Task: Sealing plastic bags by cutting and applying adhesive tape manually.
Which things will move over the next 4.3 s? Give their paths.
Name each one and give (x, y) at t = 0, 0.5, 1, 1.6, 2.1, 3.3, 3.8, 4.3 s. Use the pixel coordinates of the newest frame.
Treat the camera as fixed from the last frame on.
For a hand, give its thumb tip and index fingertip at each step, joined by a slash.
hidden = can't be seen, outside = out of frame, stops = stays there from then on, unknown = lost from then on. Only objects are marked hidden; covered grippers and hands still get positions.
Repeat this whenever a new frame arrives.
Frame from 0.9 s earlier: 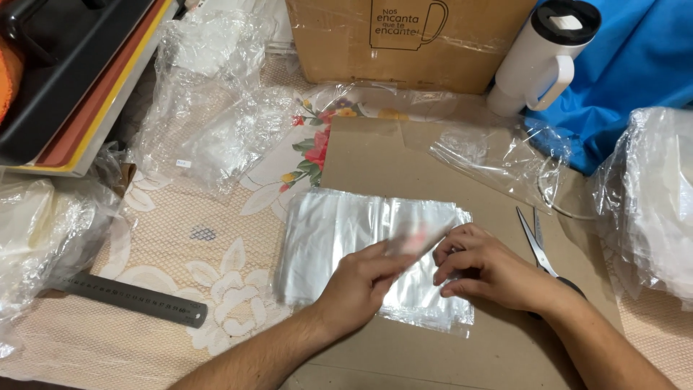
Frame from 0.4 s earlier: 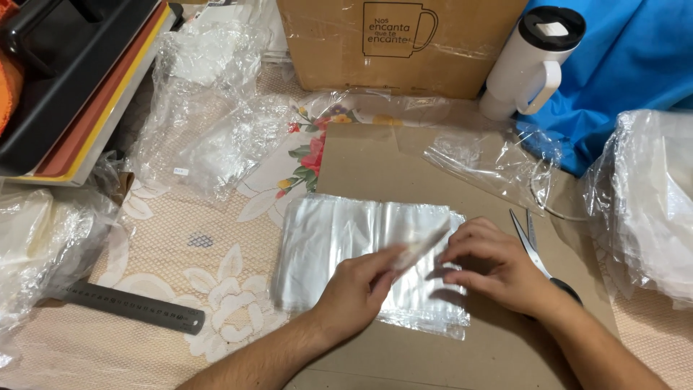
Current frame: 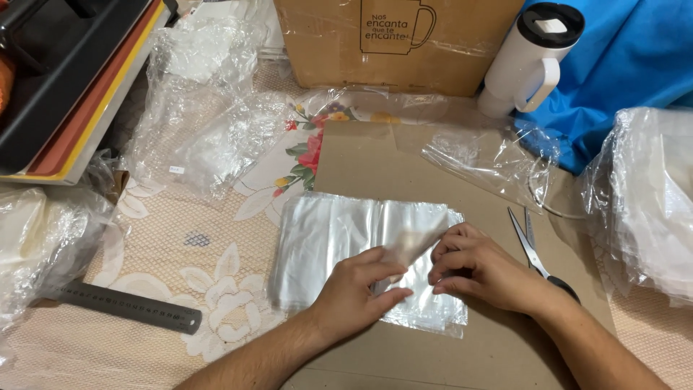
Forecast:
left hand: (410, 293)/(405, 272) (400, 282)/(398, 282) (412, 302)/(407, 277) (391, 278)/(410, 275) (390, 275)/(403, 235) (409, 293)/(405, 268) (401, 283)/(404, 287) (396, 270)/(386, 275)
right hand: (431, 294)/(432, 287) (441, 269)/(440, 255) (433, 286)/(428, 283) (440, 300)/(431, 283) (441, 272)/(439, 260) (447, 297)/(436, 285) (439, 275)/(452, 269) (438, 296)/(428, 284)

